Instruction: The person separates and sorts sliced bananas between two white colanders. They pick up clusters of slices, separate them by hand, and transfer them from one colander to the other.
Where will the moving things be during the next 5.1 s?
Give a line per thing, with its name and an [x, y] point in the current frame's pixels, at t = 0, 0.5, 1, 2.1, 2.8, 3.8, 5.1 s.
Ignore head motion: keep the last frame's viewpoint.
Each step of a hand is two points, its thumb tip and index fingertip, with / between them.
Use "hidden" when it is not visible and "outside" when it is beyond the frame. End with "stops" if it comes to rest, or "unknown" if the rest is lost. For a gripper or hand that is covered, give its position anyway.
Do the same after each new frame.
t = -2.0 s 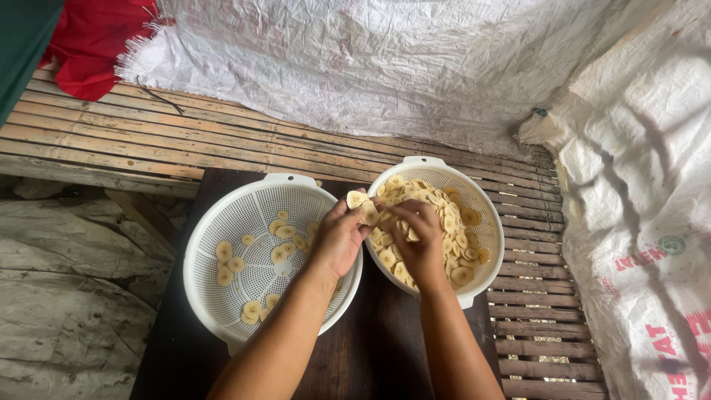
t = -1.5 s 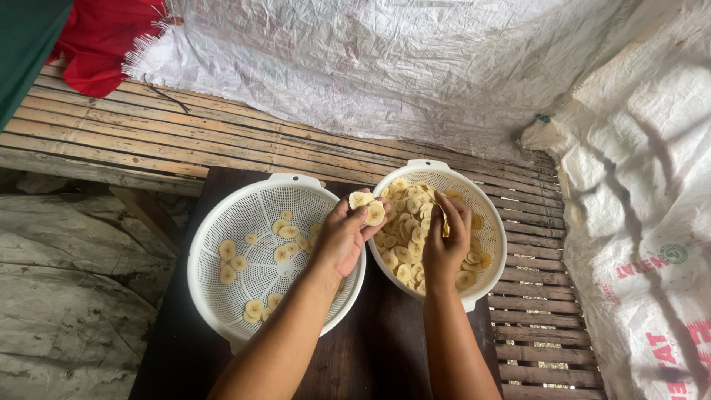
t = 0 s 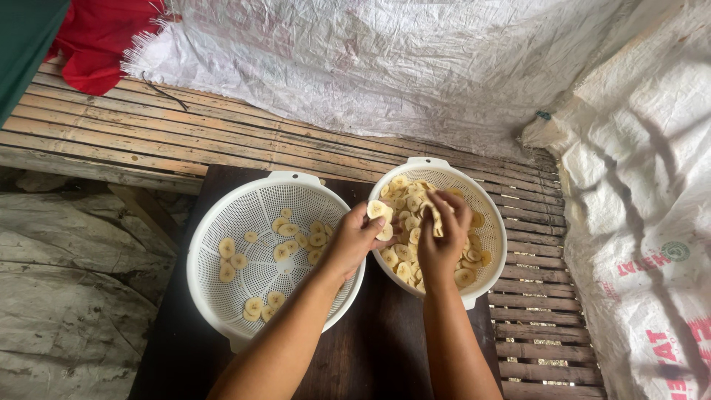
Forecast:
left hand: [385, 217]/[392, 207] [390, 229]/[398, 219] [364, 203]/[375, 197] [367, 206]/[377, 200] [374, 210]/[389, 208] [383, 211]/[394, 211] [362, 223]/[365, 221]
right hand: [420, 209]/[422, 196] [400, 217]/[397, 205] [381, 224]/[386, 210] [402, 219]/[399, 211] [385, 226]/[389, 208] [400, 220]/[403, 200] [434, 206]/[433, 195]

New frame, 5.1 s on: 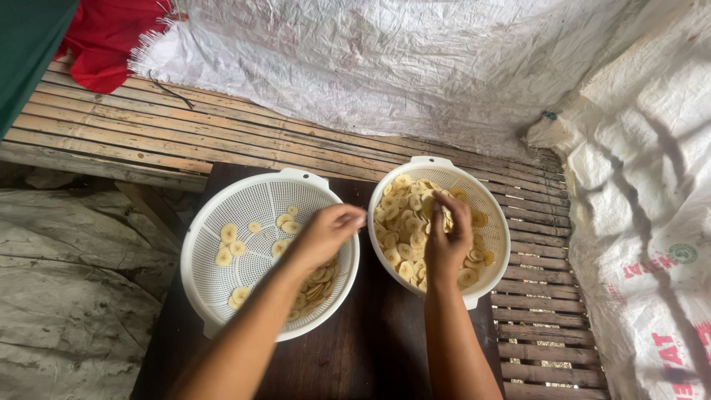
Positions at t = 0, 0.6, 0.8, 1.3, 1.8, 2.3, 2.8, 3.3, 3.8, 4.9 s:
large white plastic colander: [270, 256] [273, 268] [285, 274] stops
handful of banana slices: hidden [335, 286] [350, 290] [355, 294] [353, 250] [380, 228] [383, 224] [378, 221] [367, 219] [369, 212]
left hand: [360, 222]/[364, 220] [354, 283]/[334, 287] [368, 303]/[338, 285] [370, 302]/[358, 284] [356, 245]/[363, 245] [390, 225]/[390, 219] [391, 221]/[390, 219] [387, 217]/[384, 216] [375, 211]/[373, 208] [356, 202]/[370, 190]
right hand: [432, 205]/[431, 194] [433, 204]/[432, 195] [431, 204]/[428, 197] [426, 205]/[422, 198] [370, 239]/[366, 224] [412, 212]/[410, 205] [409, 217]/[408, 207] [412, 212]/[412, 197] [446, 203]/[446, 192] [432, 207]/[432, 195]

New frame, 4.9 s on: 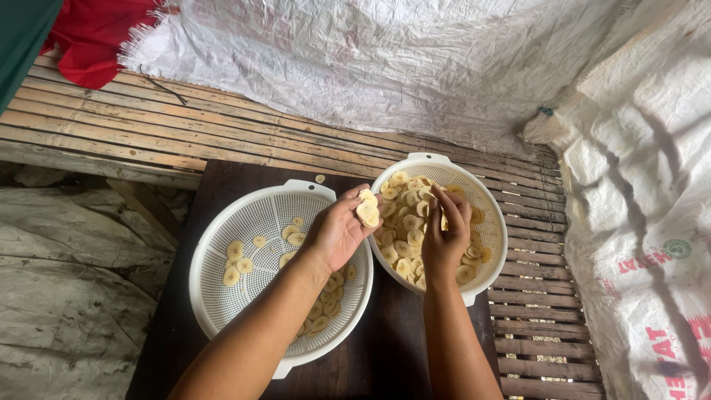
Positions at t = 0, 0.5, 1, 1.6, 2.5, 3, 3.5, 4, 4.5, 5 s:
left hand: [355, 199]/[368, 187] [366, 209]/[377, 190] [367, 206]/[372, 186] stops
right hand: [431, 204]/[432, 192] [383, 220]/[379, 208] [388, 219]/[393, 201] [428, 202]/[433, 195] [378, 233]/[376, 216] [382, 226]/[376, 216] [408, 212]/[403, 196] [387, 228]/[380, 214] [415, 207]/[417, 194] [428, 208]/[435, 192]

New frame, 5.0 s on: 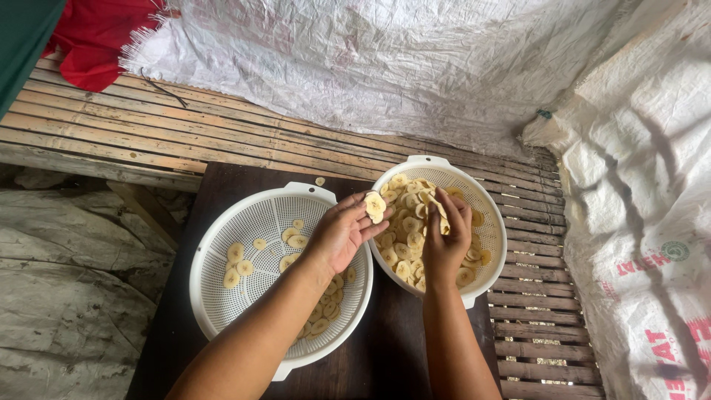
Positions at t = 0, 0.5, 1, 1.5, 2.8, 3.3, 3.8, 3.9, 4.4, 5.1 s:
handful of banana slices: [374, 206] [383, 209] [385, 216] [376, 219] hidden hidden hidden hidden hidden hidden
large handful of banana slices: hidden hidden hidden hidden [322, 273] [330, 266] [336, 288] [337, 293] [348, 311] [331, 220]
left hand: [363, 204]/[378, 195] [376, 217]/[389, 199] [382, 216]/[390, 208] [364, 197]/[371, 188] [251, 283]/[259, 262] [334, 261]/[319, 234] [337, 300]/[333, 279] [341, 307]/[335, 290] [377, 333]/[346, 297] [341, 214]/[347, 215]
right hand: [429, 209]/[435, 193] [385, 223]/[385, 211] [420, 207]/[422, 192] [386, 222]/[390, 207] [447, 204]/[447, 198] [445, 203]/[443, 198] [442, 206]/[438, 202] [442, 207]/[439, 202] [444, 207]/[440, 203] [426, 205]/[422, 200]

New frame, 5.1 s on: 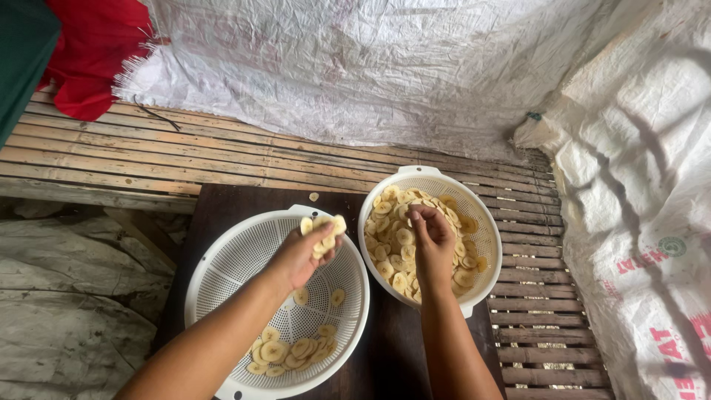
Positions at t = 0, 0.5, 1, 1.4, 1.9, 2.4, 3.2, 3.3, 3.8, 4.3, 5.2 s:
large handful of banana slices: [322, 233] [355, 221] [366, 230] [368, 229] [360, 228] [367, 223] [375, 242] [372, 247] [368, 227] stops
left hand: [332, 227]/[338, 227] [366, 212]/[375, 216] [383, 226]/[384, 225] [384, 234]/[386, 236] [366, 210]/[372, 219] [363, 199]/[385, 208] [382, 244]/[398, 221] [382, 248]/[401, 223] [368, 226]/[380, 205] [377, 227]/[379, 213] [371, 216]/[373, 215]
right hand: [414, 214]/[409, 209] [400, 209]/[396, 199] [381, 216]/[378, 214] [374, 238]/[369, 220] [399, 207]/[393, 195] [422, 191]/[418, 182] [389, 230]/[384, 208] [375, 240]/[365, 225] [407, 216]/[406, 201] [391, 222]/[389, 213] [395, 223]/[391, 216]

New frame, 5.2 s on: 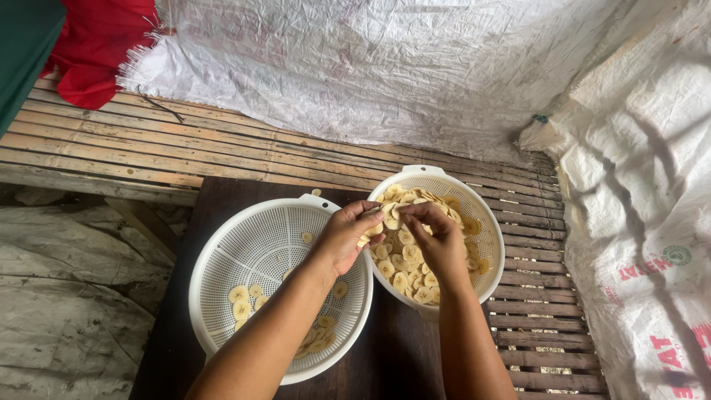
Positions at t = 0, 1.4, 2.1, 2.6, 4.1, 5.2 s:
left hand: [380, 214]/[383, 213] [387, 217]/[392, 217] [372, 222]/[391, 204] [378, 220]/[390, 201] [358, 197]/[388, 205] [376, 210]/[397, 206]
right hand: [405, 221]/[401, 214] [414, 216]/[413, 200] [393, 229]/[388, 221] [400, 229]/[405, 211] [438, 210]/[435, 198] [392, 222]/[387, 214]

